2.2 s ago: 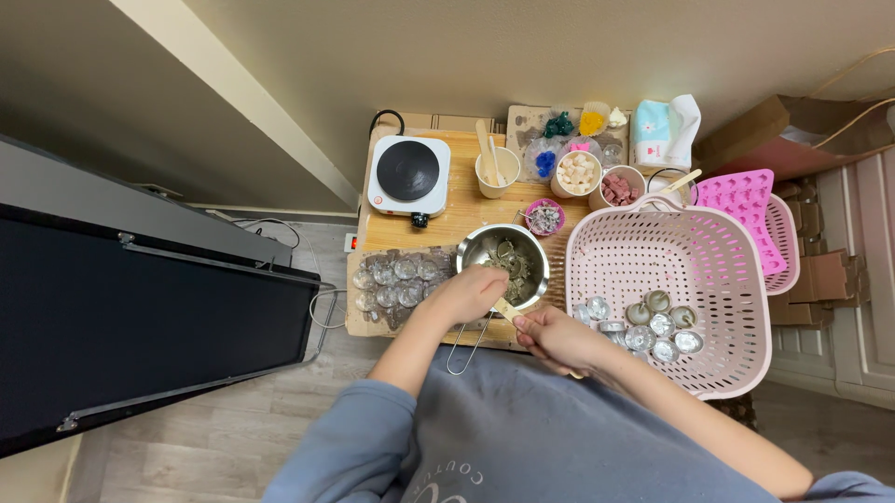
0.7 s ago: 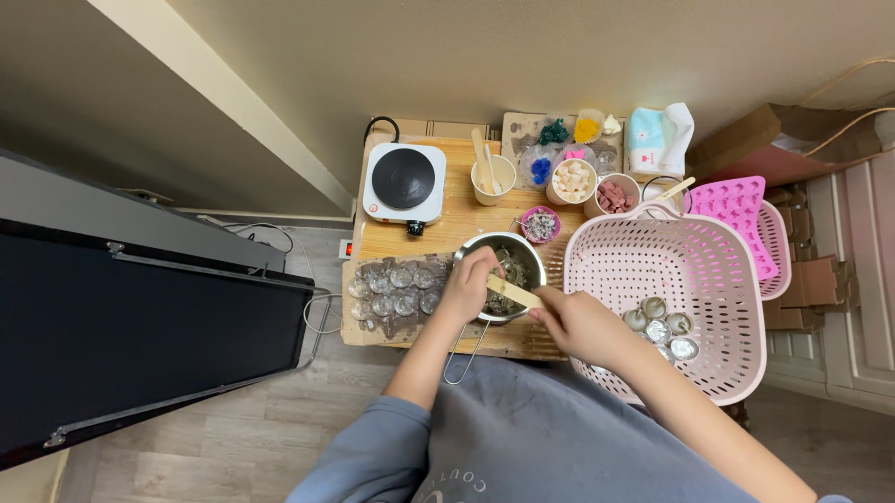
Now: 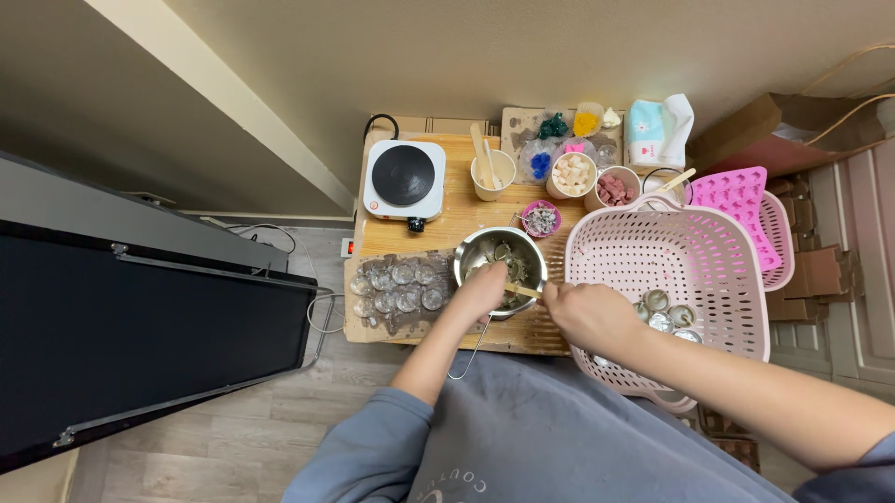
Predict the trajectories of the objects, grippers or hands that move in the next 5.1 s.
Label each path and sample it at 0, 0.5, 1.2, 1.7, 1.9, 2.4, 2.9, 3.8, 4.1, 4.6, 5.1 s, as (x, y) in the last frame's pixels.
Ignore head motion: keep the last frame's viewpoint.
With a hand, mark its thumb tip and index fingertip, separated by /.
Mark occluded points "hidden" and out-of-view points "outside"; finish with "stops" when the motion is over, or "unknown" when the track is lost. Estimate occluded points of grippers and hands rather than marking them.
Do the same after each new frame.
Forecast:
wide wooden craft stick: (523, 291) (521, 287) (514, 274) (522, 270) (527, 277) (533, 268) (513, 253) (520, 248) (525, 253) (526, 246) (538, 246)
clear tealight cup: hidden hidden hidden (487, 257) (500, 262) (487, 258) hidden hidden (502, 280) (489, 275) (477, 266)
left hand: (499, 266)/(503, 289) (494, 273)/(494, 279) (486, 254)/(498, 270) (504, 254)/(489, 250) (508, 264)/(491, 251) (478, 241)/(491, 251) (487, 248)/(498, 263) (498, 254)/(502, 271) (496, 252)/(509, 261) (477, 252)/(494, 268) (494, 268)/(482, 262)
right hand: (555, 306)/(565, 301) (547, 298)/(552, 292) (542, 284)/(545, 276) (532, 278)/(547, 281) (539, 283)/(555, 284) (532, 280)/(544, 283) (502, 277)/(504, 280) (504, 275)/(505, 282) (511, 278)/(507, 277) (514, 275)/(515, 276) (528, 270)/(526, 269)

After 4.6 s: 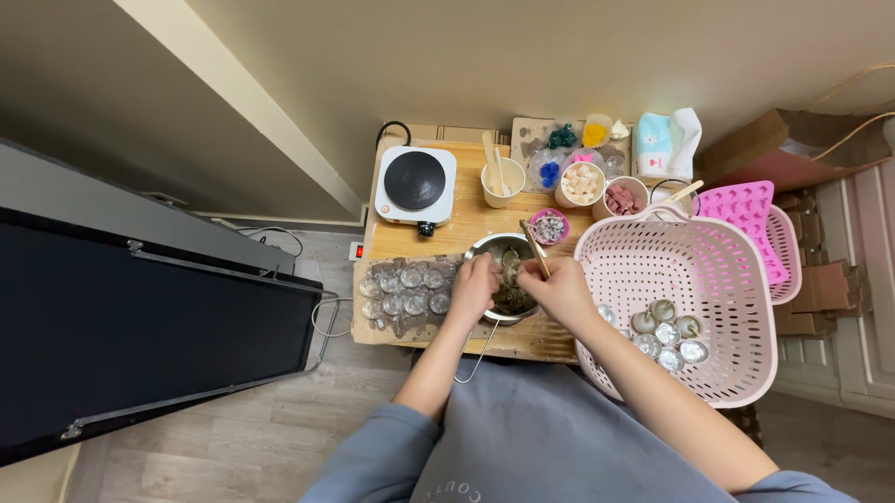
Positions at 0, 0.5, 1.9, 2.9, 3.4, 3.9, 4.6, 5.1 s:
wide wooden craft stick: (534, 249) (546, 249) (521, 238) (526, 261) (527, 264) (525, 265) (521, 258) (572, 233)
clear tealight cup: (496, 277) (485, 267) (373, 296) (376, 314) (377, 322) (376, 313) (356, 319) (370, 287)
left hand: (485, 253)/(502, 270) (502, 270)/(490, 263) (368, 298)/(376, 275) (428, 328)/(409, 301) (396, 326)/(370, 310) (394, 321)/(368, 305) (380, 322)/(344, 304) (491, 259)/(483, 238)
right hand: (522, 276)/(523, 278) (536, 273)/(534, 272) (522, 261)/(528, 254) (522, 277)/(531, 278) (522, 281)/(531, 281) (522, 283)/(530, 281) (526, 280)/(530, 278) (575, 252)/(556, 266)

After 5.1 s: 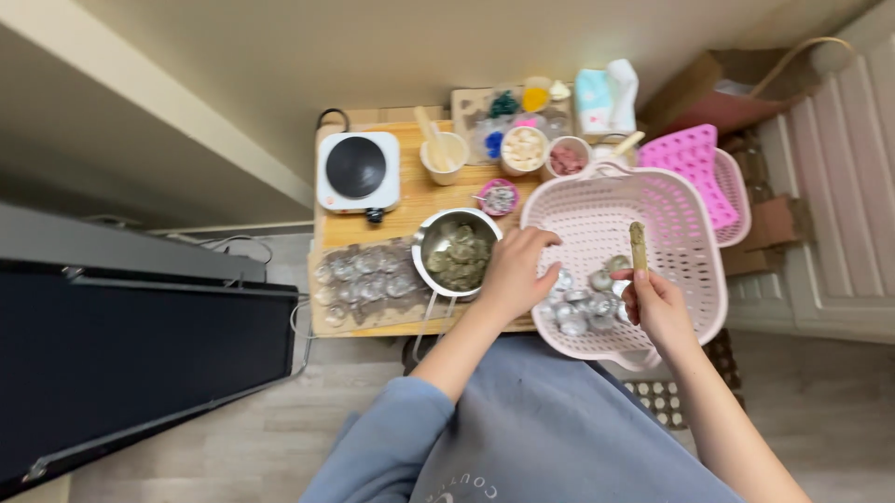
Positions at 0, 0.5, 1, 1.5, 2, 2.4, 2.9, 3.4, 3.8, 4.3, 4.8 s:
wide wooden craft stick: (639, 251) (641, 249) (637, 244) (628, 250) (623, 257) (606, 260) (606, 269) (596, 270) (592, 276) (589, 284) (582, 287)
tealight cup with grey-green wax: (600, 281) (600, 281) (612, 224) (692, 190) (667, 209) (662, 212) (655, 222) (641, 229) (618, 248) (623, 252) (618, 257)
left hand: (556, 263)/(553, 241) (565, 269)/(557, 251) (568, 265)/(563, 241) (594, 259)/(599, 227) (588, 271)/(581, 237) (588, 277)/(592, 241) (591, 278)/(585, 252) (571, 234)/(583, 245) (561, 235)/(576, 264) (568, 251)/(574, 266) (565, 253)/(575, 268)
right hand: (639, 271)/(614, 282) (639, 269)/(614, 276) (639, 261)/(611, 273) (645, 255)/(613, 276) (626, 277)/(620, 280) (625, 282)/(627, 293) (636, 302)/(634, 289) (619, 294)/(629, 293) (609, 293)/(628, 305) (607, 298)/(618, 313) (594, 294)/(604, 317)

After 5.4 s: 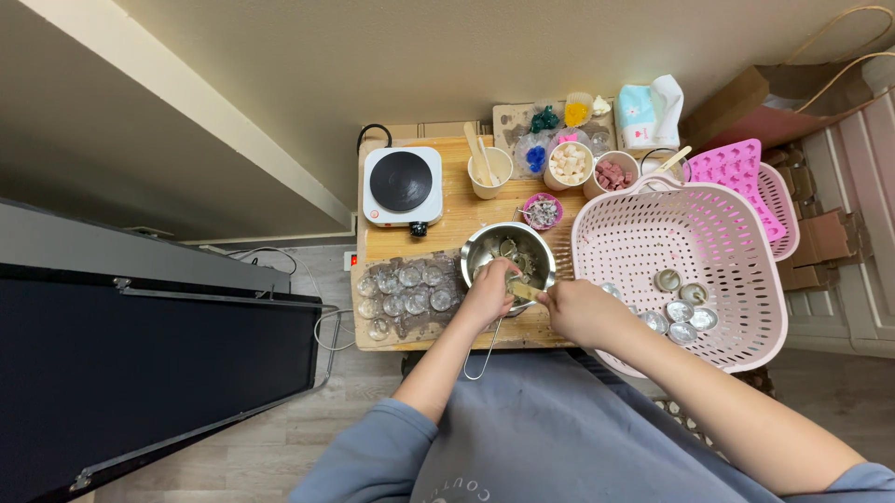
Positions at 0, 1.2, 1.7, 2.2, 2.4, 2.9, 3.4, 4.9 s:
wide wooden craft stick: (526, 291) (522, 293) (519, 296) (523, 302) (519, 297) (528, 283) (517, 287) (528, 270)
tealight cup with grey-green wax: (515, 285) (512, 284) (510, 286) (511, 286) (511, 285) hidden hidden (503, 262)
left hand: (503, 264)/(518, 274) (501, 267)/(516, 277) (500, 268)/(516, 280) (503, 269)/(514, 283) (503, 267)/(518, 280) (505, 258)/(521, 271) (501, 257)/(517, 275) (492, 235)/(503, 250)
right hand: (537, 297)/(556, 313) (529, 295)/(548, 315) (528, 298)/(547, 325) (528, 306)/(547, 322) (525, 299)/(546, 325) (536, 293)/(550, 305) (523, 289)/(542, 317) (551, 284)/(548, 277)

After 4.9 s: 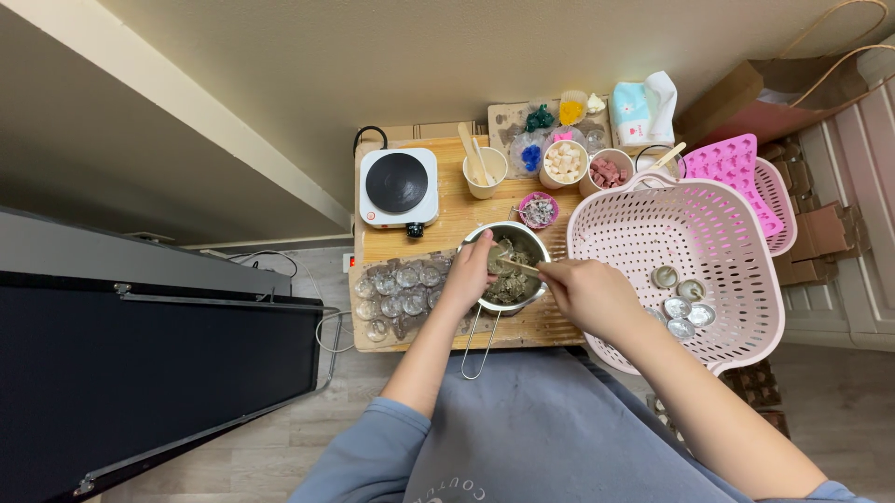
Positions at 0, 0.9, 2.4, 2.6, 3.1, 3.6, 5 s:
wide wooden craft stick: (522, 267) (511, 280) (518, 281) (524, 276) (530, 266) (530, 272) (528, 289)
tealight cup with grey-green wax: (498, 260) hidden (475, 267) (476, 269) (479, 271) (490, 269) (495, 267)
thin pale wooden stick: (670, 155) (670, 155) (670, 155) (670, 155) (670, 155) (670, 155) (650, 161)
left hand: (487, 233)/(498, 248) (490, 248)/(493, 270) (483, 290)/(483, 254) (482, 290)/(482, 254) (488, 293)/(483, 258) (496, 292)/(494, 257) (503, 288)/(500, 253)
right hand: (545, 281)/(542, 273) (525, 288)/(514, 301) (535, 289)/(536, 286) (544, 287)/(543, 283) (547, 289)/(546, 271) (545, 290)/(550, 270) (659, 150)/(668, 160)

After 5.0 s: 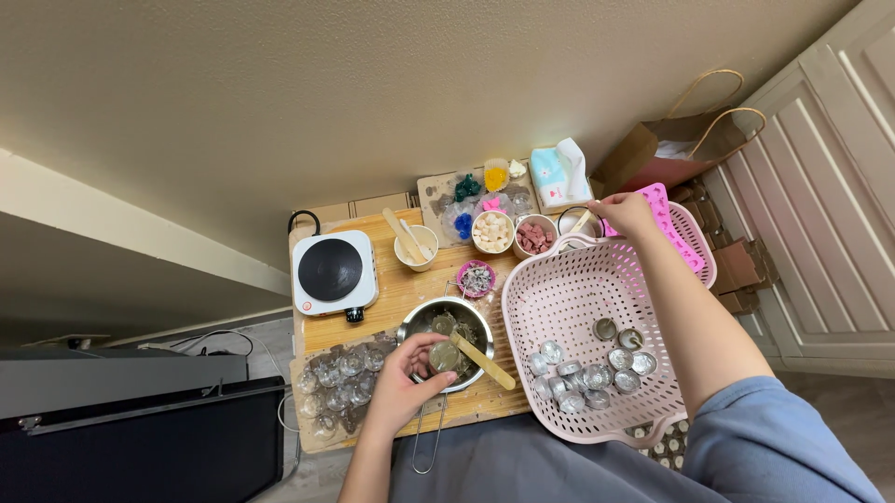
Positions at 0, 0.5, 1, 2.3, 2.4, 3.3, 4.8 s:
tealight cup with grey-green wax: (443, 356) (446, 357) (446, 357) (436, 366) (431, 369) (443, 383) (441, 374)
thin pale wooden stick: (580, 222) (577, 222) (574, 224) (472, 363) (456, 388) (454, 397) (447, 394)
left hand: (454, 378)/(447, 340) (456, 380)/(449, 343) (454, 378)/(449, 345) (467, 372)/(452, 351) (465, 379)/(447, 359) (451, 383)/(444, 373) (444, 382)/(443, 370)
right hand: (589, 206)/(599, 214) (593, 197)/(594, 205) (597, 201)/(598, 207) (520, 341)/(525, 332) (502, 359)/(512, 346) (477, 393)/(489, 402) (461, 389)/(475, 410)

